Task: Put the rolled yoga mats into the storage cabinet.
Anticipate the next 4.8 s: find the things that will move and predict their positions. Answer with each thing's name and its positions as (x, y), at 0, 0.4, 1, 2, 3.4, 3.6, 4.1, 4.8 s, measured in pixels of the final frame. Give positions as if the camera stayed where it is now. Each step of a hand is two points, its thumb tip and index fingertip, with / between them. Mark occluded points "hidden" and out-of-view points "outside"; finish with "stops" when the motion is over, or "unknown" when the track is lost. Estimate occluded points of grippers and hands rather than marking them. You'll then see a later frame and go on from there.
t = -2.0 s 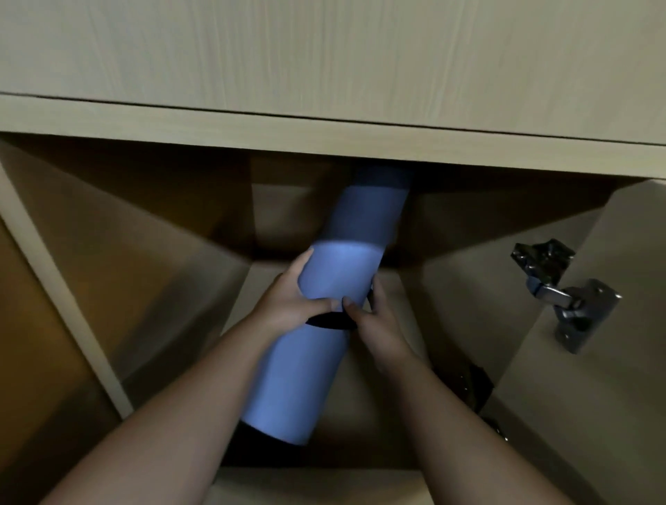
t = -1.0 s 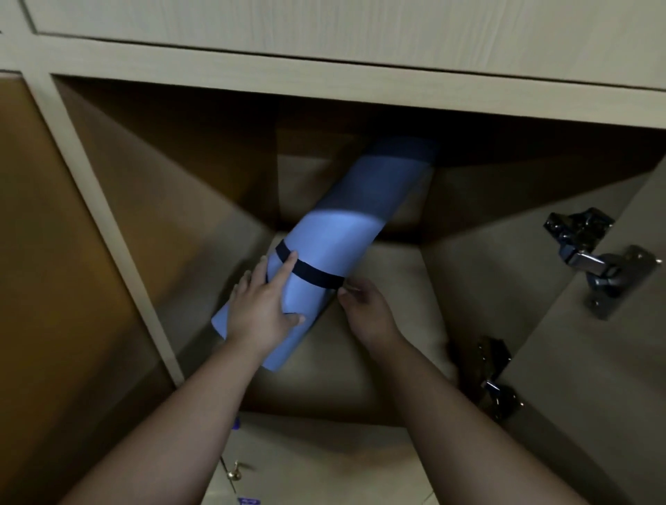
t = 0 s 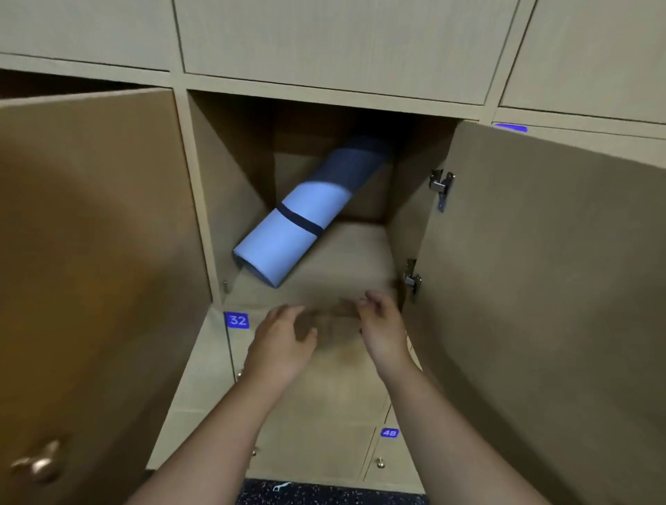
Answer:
left hand: (312, 326)/(304, 303) (313, 418)/(315, 376) outside unknown
right hand: (361, 299)/(364, 292) (400, 373)/(408, 358) outside unknown

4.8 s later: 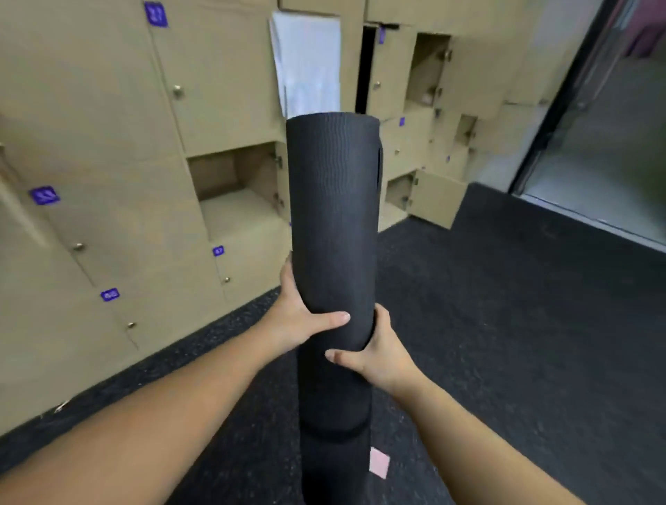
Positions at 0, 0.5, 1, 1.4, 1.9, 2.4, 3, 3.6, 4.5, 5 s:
black rolled yoga mat: (335, 307) (125, 193) (33, 130) (4, 41) outside outside outside outside outside (43, 24)
left hand: (347, 315)/(293, 250) (152, 233)/(90, 168) (64, 149)/outside (33, 56)/outside outside outside outside outside outside (47, 6)/outside
right hand: (326, 352)/(361, 301) (128, 181)/(162, 136) (78, 82)/(61, 96) (52, 4)/(33, 13) outside outside outside outside outside outside

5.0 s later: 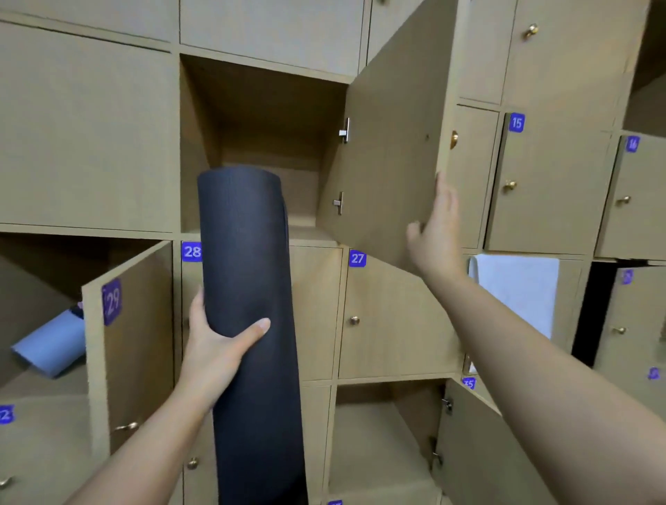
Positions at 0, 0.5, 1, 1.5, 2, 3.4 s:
black rolled yoga mat: (255, 338) (283, 316) (270, 242) (265, 232) (265, 211) (259, 202)
wooden locker door number 13: (401, 135) (406, 164) stops
left hand: (267, 320)/(210, 276) (300, 288)/(258, 248) (267, 225)/(241, 200) (266, 286)/(235, 248) (266, 262)/(240, 224) (256, 231)/(241, 187)
right hand: (420, 223)/(442, 174) (281, 340)/(311, 277) (257, 275)/(294, 236) (265, 215)/(300, 212) (268, 206)/(288, 205) (255, 204)/(280, 203)

